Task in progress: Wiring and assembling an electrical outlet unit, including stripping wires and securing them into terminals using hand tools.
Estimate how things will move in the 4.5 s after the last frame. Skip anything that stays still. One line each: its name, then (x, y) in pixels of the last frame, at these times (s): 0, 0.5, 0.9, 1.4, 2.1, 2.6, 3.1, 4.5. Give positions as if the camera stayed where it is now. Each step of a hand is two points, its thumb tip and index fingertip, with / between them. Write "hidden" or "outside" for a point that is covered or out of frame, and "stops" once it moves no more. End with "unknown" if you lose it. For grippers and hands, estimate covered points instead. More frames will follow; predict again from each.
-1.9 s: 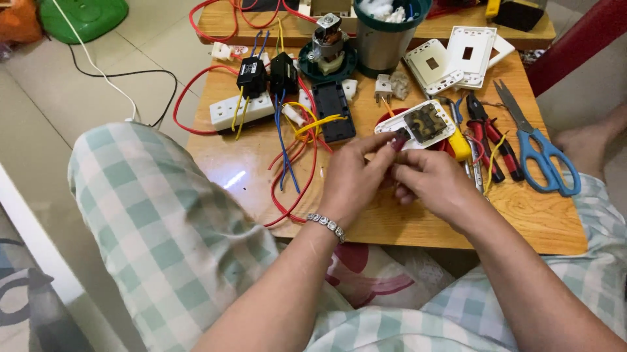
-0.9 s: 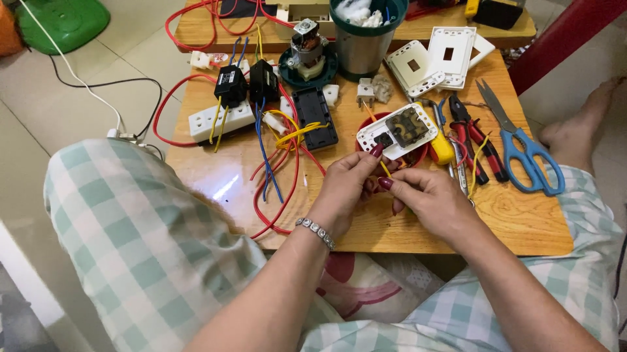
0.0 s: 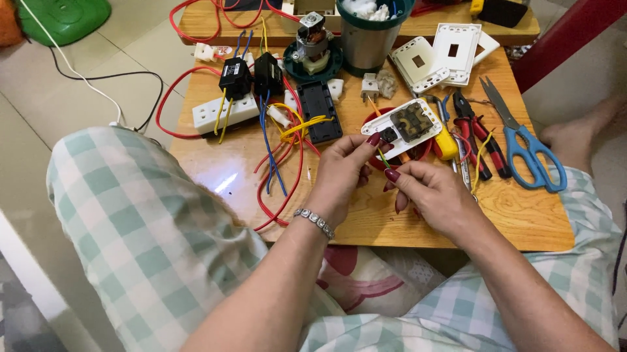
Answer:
short yellow wire: (385, 162) (393, 166) (380, 158) (379, 172) (369, 192) stops
longer yellow wire: (478, 158) (478, 158) (478, 158) (478, 158) (472, 109) (387, 148) (384, 144) (381, 157)
left hand: (373, 143)/(376, 146) (367, 135)/(369, 138) (361, 135)/(364, 138) (360, 137)/(366, 141) (368, 137)/(373, 132) (386, 138)/(388, 135) (384, 140)/(383, 141) (366, 133)/(366, 134)
right hand: (396, 175)/(391, 189) (409, 161)/(396, 177) (405, 170)/(400, 174) (462, 156)/(462, 155) (477, 145)/(476, 140) (398, 168)/(396, 165) (394, 164)/(387, 181) (385, 173)/(381, 173)

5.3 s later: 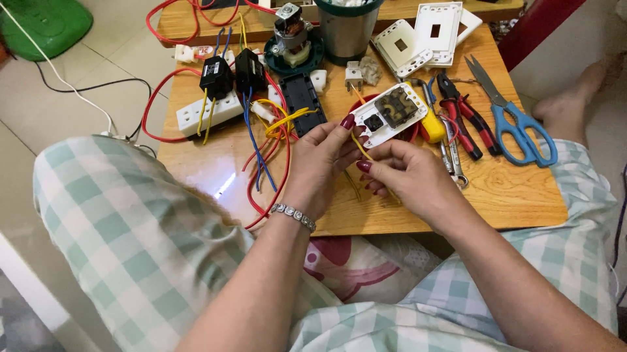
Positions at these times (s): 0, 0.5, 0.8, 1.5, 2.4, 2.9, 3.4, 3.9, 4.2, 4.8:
white outlet plate with dark socket module: (389, 113) (389, 113) (389, 113) (389, 113) (389, 113) (389, 113) (381, 114) (376, 120) (383, 122) (375, 128)
longer yellow wire: (368, 157) (370, 159) (366, 156) (370, 161) (405, 176) (412, 175) (409, 176) (407, 174) (412, 170) (411, 146)
left hand: (349, 124)/(349, 127) (346, 120)/(347, 123) (348, 122)/(350, 125) (358, 128)/(361, 132) (336, 132)/(343, 137) (345, 138)/(339, 122) (363, 152)/(341, 115) (367, 143)/(349, 116) (355, 140)/(349, 118) (345, 139)/(347, 121)
right hand: (367, 167)/(366, 160) (402, 138)/(394, 139) (382, 170)/(377, 160) (380, 174)/(373, 163) (400, 162)/(395, 158) (408, 166)/(406, 161) (408, 168)/(404, 162) (406, 169)/(402, 165) (409, 162)/(405, 157) (405, 138)/(399, 114)

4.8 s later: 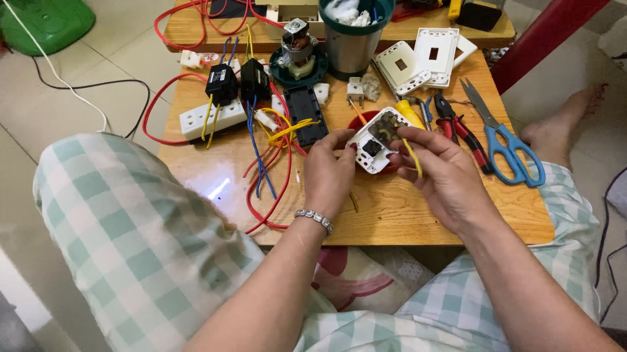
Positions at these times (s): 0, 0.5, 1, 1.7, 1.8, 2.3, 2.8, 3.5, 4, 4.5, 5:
white outlet plate with dark socket module: (379, 140) (385, 136) (381, 138) (381, 138) (382, 136) (391, 155) (401, 199) (381, 179) (381, 179) (384, 176) (386, 172)
longer yellow wire: (414, 159) (358, 132) (304, 106) (316, 104) (315, 106) (311, 109) (309, 110) (309, 113) (309, 116) (340, 130) (353, 130)
small orange screwdriver: (362, 117) (362, 117) (362, 117) (362, 117) (362, 117) (362, 117) (362, 117) (352, 113) (382, 97) (424, 158) (423, 160)
left hand: (350, 149)/(352, 132) (381, 157)/(384, 142) (335, 129)/(334, 110) (345, 133)/(348, 116) (343, 136)/(347, 119) (344, 141)/(349, 126) (338, 139)/(346, 127) (338, 145)/(345, 130) (335, 145)/(339, 130) (355, 150)/(360, 142) (366, 163)/(370, 150)
right hand: (409, 152)/(403, 128) (381, 139)/(383, 131) (358, 204)/(361, 199) (413, 143)/(416, 134) (397, 133)/(413, 109) (395, 149)/(427, 129) (402, 192)/(433, 189) (364, 132)/(379, 128) (386, 129)/(392, 123) (408, 177)/(405, 188) (401, 172)/(400, 186)

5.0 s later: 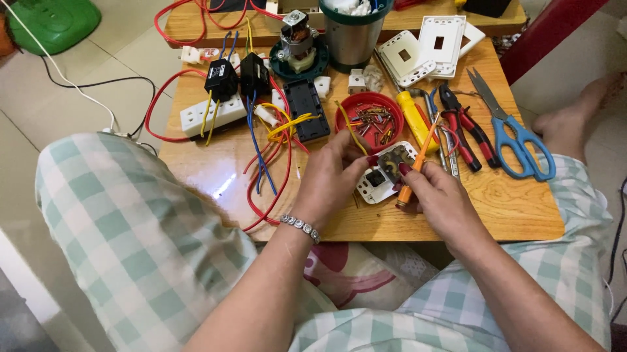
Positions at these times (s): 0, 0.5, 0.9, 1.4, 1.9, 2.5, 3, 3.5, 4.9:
longer yellow wire: (352, 129) (360, 130) (366, 134) (376, 141) stops
small orange screwdriver: (417, 164) (416, 163) (416, 163) (417, 166) (410, 213) (411, 217) (410, 216) (410, 216) (422, 224)
left hand: (366, 163)/(370, 150) (368, 166)/(374, 153) (369, 166)/(374, 156) (373, 173)/(374, 165) (370, 176)/(372, 171) (373, 175)/(378, 169) stops
right hand: (403, 171)/(402, 185) (401, 172)/(401, 188) (399, 171)/(398, 186) (405, 174)/(403, 184) (423, 238)/(416, 225) (422, 239)/(416, 227) (422, 237)/(417, 225) (424, 234)/(416, 225) (435, 219)/(403, 223)

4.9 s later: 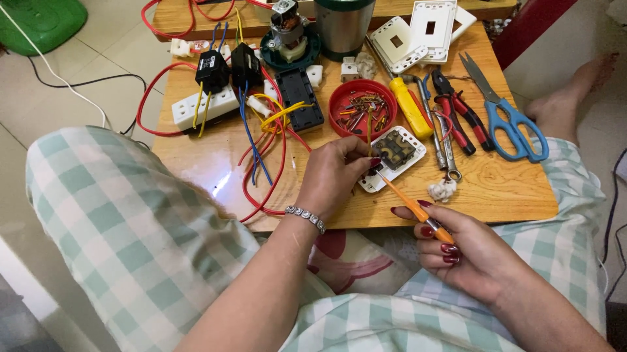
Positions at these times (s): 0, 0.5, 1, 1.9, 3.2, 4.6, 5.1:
white outlet plate with dark socket module: (392, 158) (392, 158) (392, 158) (392, 158) (396, 159) (398, 166) (405, 169)
longer yellow wire: (369, 132) (371, 132) (372, 132) (373, 136) (376, 138) (373, 139) (385, 142)
small orange screwdriver: (415, 208) (404, 196) (402, 197) (410, 201) (411, 202) (397, 198) (401, 207)
left hand: (368, 165)/(373, 158) (370, 165)/(373, 158) (369, 166)/(375, 159) (370, 168)/(374, 161) (370, 168)/(373, 159) (368, 170)/(371, 160) (377, 173)/(380, 164)
right hand: (430, 205)/(398, 210) (424, 208)/(412, 219) (422, 208)/(414, 205) (423, 218)/(422, 210) (417, 220)/(423, 207) (413, 210)/(396, 208) (411, 206)/(395, 210)

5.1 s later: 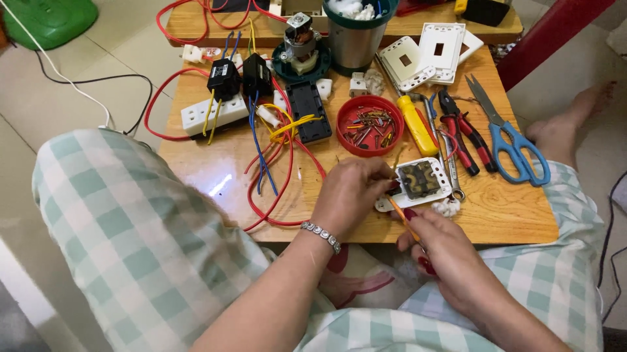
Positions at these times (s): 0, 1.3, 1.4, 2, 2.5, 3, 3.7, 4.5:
white outlet plate with dark socket module: (413, 184) (396, 169) stops
longer yellow wire: (398, 157) (424, 139) stops
small orange screwdriver: (406, 221) (418, 214) (416, 211) (411, 199) (421, 204) (407, 197) (417, 205) (415, 203)
left hand: (385, 186)/(388, 177) (379, 197)/(368, 149) (381, 193)/(369, 157) (388, 190)/(374, 151) (391, 192)/(377, 154) (389, 192)/(377, 152) (384, 193)/(381, 155) (383, 194)/(381, 156)
right hand: (416, 221)/(400, 223) (422, 231)/(416, 225) (424, 232)/(416, 223) (420, 219)/(411, 207) (425, 218)/(420, 201) (421, 208)/(407, 208) (420, 221)/(421, 208) (419, 219)/(421, 204)

